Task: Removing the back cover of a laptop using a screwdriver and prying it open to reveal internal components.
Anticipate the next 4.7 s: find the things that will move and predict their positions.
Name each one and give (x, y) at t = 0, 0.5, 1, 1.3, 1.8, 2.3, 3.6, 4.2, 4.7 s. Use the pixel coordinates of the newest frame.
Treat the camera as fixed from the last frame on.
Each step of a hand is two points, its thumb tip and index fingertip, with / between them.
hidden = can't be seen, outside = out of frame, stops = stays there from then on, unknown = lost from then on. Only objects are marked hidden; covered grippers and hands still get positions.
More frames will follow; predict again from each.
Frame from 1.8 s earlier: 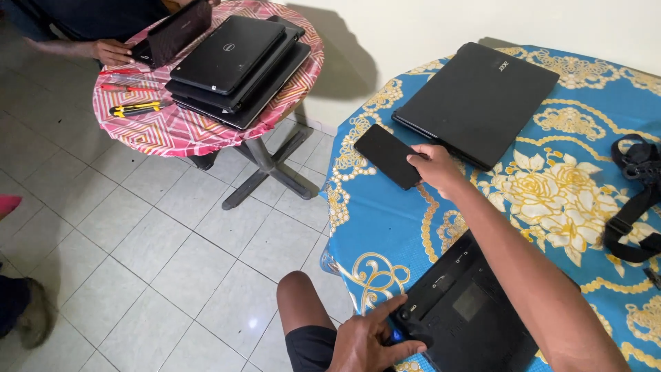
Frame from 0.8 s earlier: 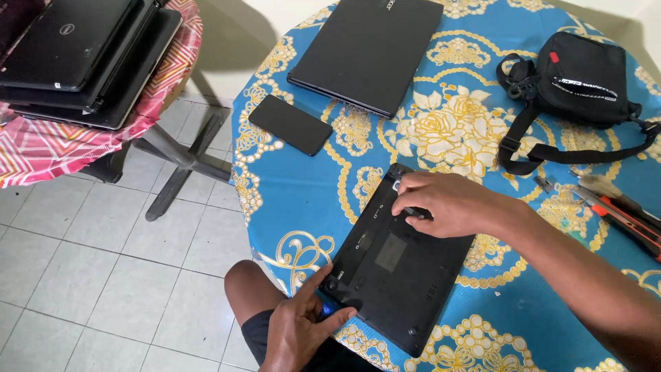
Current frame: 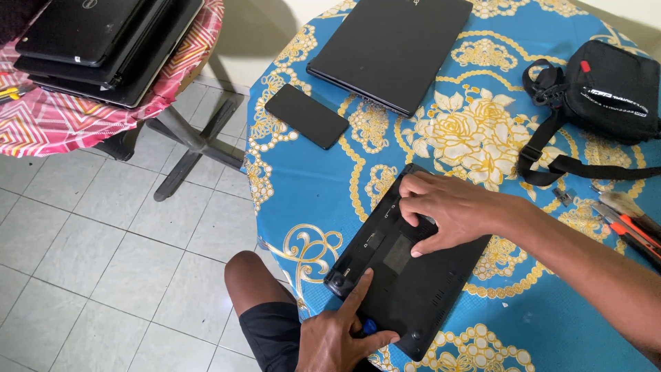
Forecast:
small memory cover plate: (423, 227) (425, 221) (425, 221) (430, 225) (533, 222) (558, 243) (534, 256) stops
blue-capped screwdriver: (368, 327) (368, 326) (368, 329) (368, 329) hidden hidden (485, 200) (481, 202) (477, 200)
right hand: (418, 252)/(416, 221) (421, 248)/(417, 215) (420, 235)/(424, 217) (429, 231)/(419, 222) (535, 217)/(519, 206) (542, 278)/(542, 261) (486, 227)/(495, 213) (484, 236)/(497, 216) (482, 236)/(492, 217)

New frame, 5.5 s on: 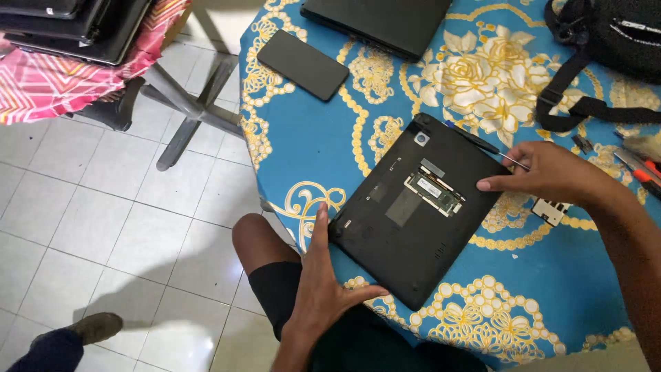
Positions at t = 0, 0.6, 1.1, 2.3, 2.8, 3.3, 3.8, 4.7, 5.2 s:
small black laptop: (418, 210) (415, 212) (407, 210) (404, 206) (408, 203) (406, 204) (403, 203) (404, 199) (408, 199)
blue-capped screwdriver: (485, 147) (337, 217) (337, 227) (463, 150) (380, 242) (376, 268) (347, 301) (337, 308) (339, 323)
left hand: (387, 291)/(324, 209) (342, 260)/(330, 223) (344, 258)/(328, 223) (371, 297)/(326, 239) (371, 297)/(336, 252) (368, 297)/(336, 251) (366, 297)/(332, 253) (356, 290)/(335, 253) (362, 288)/(336, 254)
right hand: (483, 185)/(505, 170) (352, 221)/(356, 219) (350, 225)/(361, 226) (465, 179)/(470, 169) (392, 254)/(385, 224) (387, 277)/(375, 236) (374, 295)/(342, 271) (375, 287)/(340, 289) (368, 306)/(343, 303)

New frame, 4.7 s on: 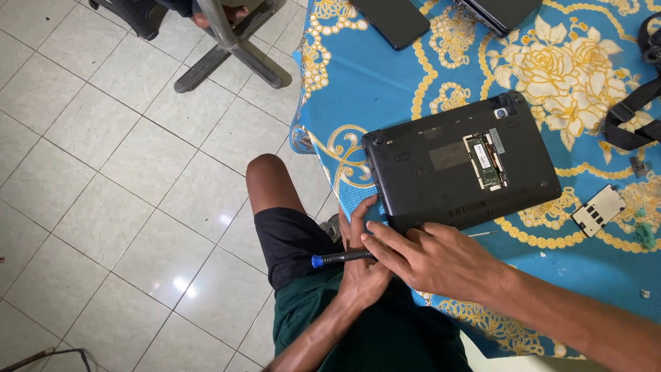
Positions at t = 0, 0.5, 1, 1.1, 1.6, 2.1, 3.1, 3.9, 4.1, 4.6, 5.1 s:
small black laptop: (461, 165) (465, 166) (465, 165) (463, 167) (454, 165) (444, 167) (442, 165) (442, 158) (444, 158) (448, 157) (437, 160)
blue-capped screwdriver: (364, 254) (364, 268) (387, 256) (410, 242) (464, 248) stops
left hand: (388, 240)/(377, 199) (394, 241)/(375, 201) (396, 243)/(389, 222) (392, 251)/(388, 223) (390, 245)/(385, 224) (386, 242)/(377, 221) (376, 226)/(361, 214) (357, 216)/(348, 184) (367, 194)/(341, 162) (362, 194)/(339, 157) (418, 29)/(405, 8)
right hand: (404, 245)/(369, 237) (393, 261)/(370, 251) (433, 237)/(400, 233) (457, 227)/(424, 219) (507, 204)/(475, 191) (481, 219)/(473, 198) (473, 224)/(455, 197) (516, 195)/(487, 177) (497, 215)/(480, 196) (495, 221)/(490, 201) (476, 237)/(473, 212)

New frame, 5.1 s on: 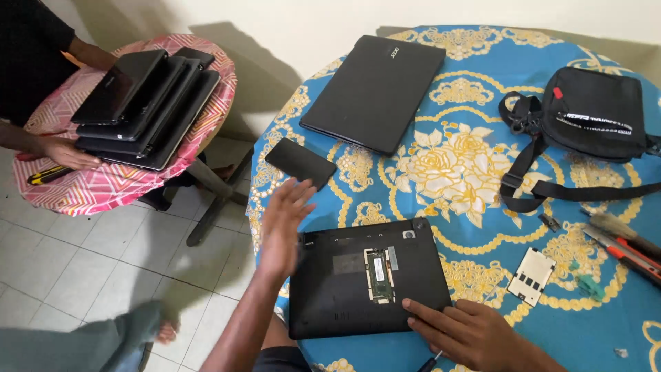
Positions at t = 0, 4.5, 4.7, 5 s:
left hand: (303, 201)/(301, 180) (395, 308)/(406, 285) (396, 323)/(406, 293) (399, 332)/(402, 302)

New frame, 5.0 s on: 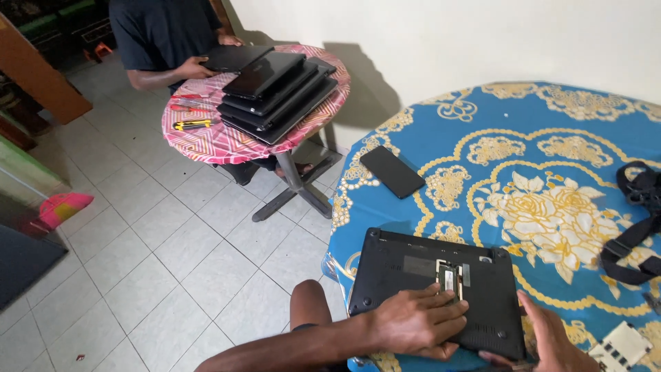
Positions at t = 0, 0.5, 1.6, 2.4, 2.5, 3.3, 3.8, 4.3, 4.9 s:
small black laptop: (436, 295) (437, 282) (437, 274) (448, 272) (448, 268) (443, 261) (439, 248) (430, 242) (443, 245)
blue-capped screwdriver: hidden (479, 357) (479, 357) (479, 357) (479, 357) (479, 357) (498, 355) (505, 305) (509, 307)
left hand: (453, 347)/(461, 322) (446, 334)/(467, 318) (431, 308)/(462, 288) (444, 226)/(477, 219) (442, 217)/(471, 212) (445, 203)/(442, 200) (436, 195)/(422, 200) (401, 178)/(402, 190) (367, 203)/(369, 221)
right hand: (486, 354)/(519, 288) (475, 346)/(511, 294) (485, 333)/(505, 306) (483, 344)/(505, 307) (483, 345)/(504, 308) (484, 343)/(506, 307) (517, 343)/(529, 317) (519, 307)/(545, 282) (508, 316)/(547, 251)

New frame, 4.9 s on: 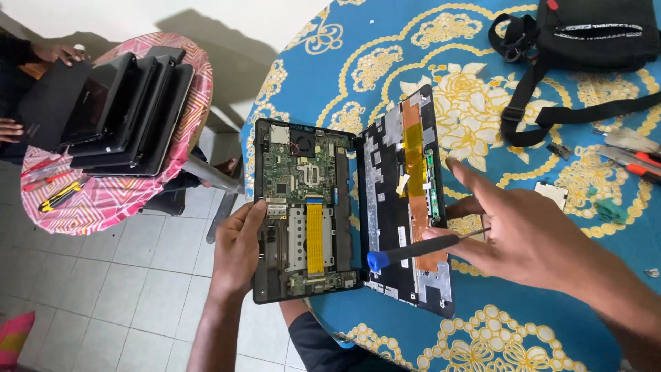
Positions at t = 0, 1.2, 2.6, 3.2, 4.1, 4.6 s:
black smartphone: (284, 138) (284, 138) (284, 138) (286, 142) (241, 147) outside
small black laptop: (353, 207) (372, 222) (397, 189) (372, 207) stops
blue-capped screwdriver: (429, 246) (344, 171) (488, 91) (475, 123) outside outside
left hand: (262, 202)/(276, 219) (347, 287)/(321, 256) (398, 296)/(353, 257) (277, 171)/(299, 128) (263, 177)/(233, 123) (657, 143)/outside
right hand: (436, 247)/(448, 161) (398, 170)/(382, 144) (479, 106)/(479, 107) (477, 143)/(467, 114) outside/(634, 39) outside

